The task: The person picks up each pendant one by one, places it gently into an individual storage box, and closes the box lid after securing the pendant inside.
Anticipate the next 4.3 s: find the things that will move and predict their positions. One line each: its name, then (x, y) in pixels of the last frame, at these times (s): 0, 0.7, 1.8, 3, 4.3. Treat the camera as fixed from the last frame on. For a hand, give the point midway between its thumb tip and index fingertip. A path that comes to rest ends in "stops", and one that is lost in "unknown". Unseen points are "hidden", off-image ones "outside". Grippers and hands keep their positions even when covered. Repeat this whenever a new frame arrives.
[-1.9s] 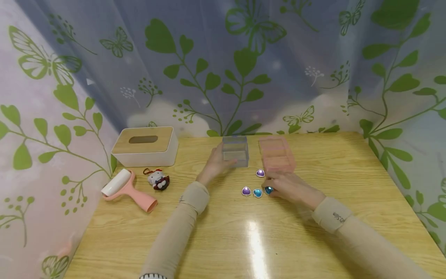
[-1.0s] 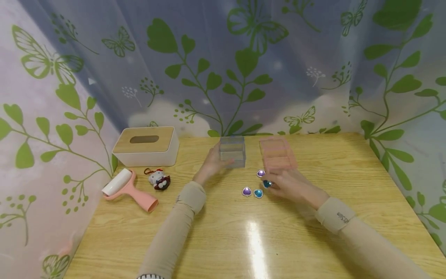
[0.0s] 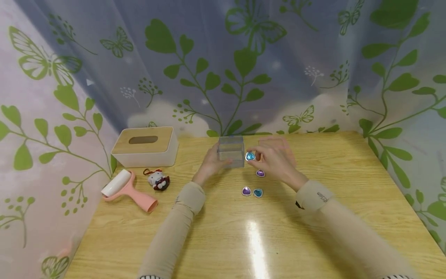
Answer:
blue heart pendant: (250, 157) (238, 149) (226, 153) (224, 156) (224, 156)
right hand: (247, 157) (236, 148) (225, 154) (241, 140) (254, 191)

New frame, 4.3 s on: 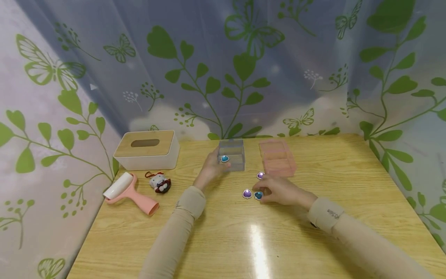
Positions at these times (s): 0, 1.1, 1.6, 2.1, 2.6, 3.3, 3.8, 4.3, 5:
blue heart pendant: (259, 195) (258, 190) (247, 175) (241, 154) (236, 151) (234, 153) (235, 156) (235, 158) (235, 163)
right hand: (255, 193) (254, 188) (244, 174) (238, 153) (233, 151) (231, 154) (232, 157) (233, 158) (245, 132)

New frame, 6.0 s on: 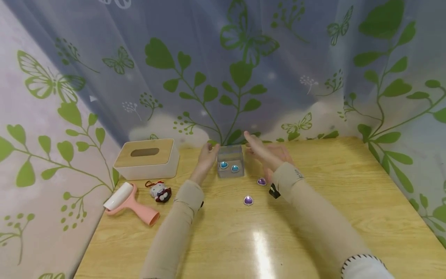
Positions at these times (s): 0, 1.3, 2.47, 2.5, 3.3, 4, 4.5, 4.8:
purple heart pendant: (262, 181) (262, 181) (264, 180) (265, 179) (277, 162) (278, 162) (281, 162) (282, 164)
left hand: (216, 143) (261, 181) (264, 178) (265, 178) (276, 162) (277, 162) stops
right hand: (247, 135) (285, 165) stops

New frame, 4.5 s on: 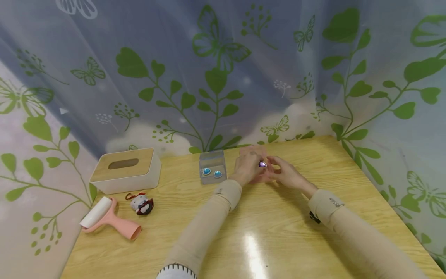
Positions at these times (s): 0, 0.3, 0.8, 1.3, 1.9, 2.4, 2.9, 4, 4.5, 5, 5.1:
purple heart pendant: (233, 205) (233, 205) (233, 205) (233, 205) (233, 205) (231, 205) (232, 205) (243, 177) (244, 164) (249, 162) (251, 163)
left hand: (260, 165) (262, 165) (259, 158) (247, 165) (234, 190) (234, 202) (232, 205) (242, 177) (243, 163) (248, 161) (249, 161)

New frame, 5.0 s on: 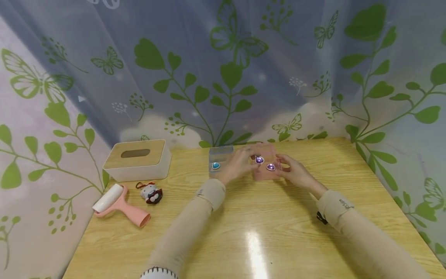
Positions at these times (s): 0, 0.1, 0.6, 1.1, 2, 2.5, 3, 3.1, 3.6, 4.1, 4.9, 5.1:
purple heart pendant: (259, 160) (260, 160) (260, 163) (260, 164) (259, 172) stops
left hand: (258, 158) (259, 159) (261, 164) (260, 165) (257, 149) (248, 142) (258, 142) (257, 142) (253, 142) (253, 146) (256, 158) (256, 160)
right hand: (273, 162) (274, 162) (273, 161) (273, 161) (275, 152) (275, 141) (274, 141) (274, 141) (275, 140) (274, 142) (272, 156) (272, 159)

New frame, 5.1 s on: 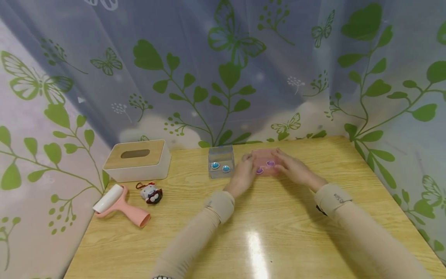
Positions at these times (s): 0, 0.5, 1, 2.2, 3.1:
left hand: (255, 160) (252, 155) (209, 142) (209, 145) (212, 162)
right hand: (271, 158) (271, 153) (237, 136) (230, 142) (225, 160)

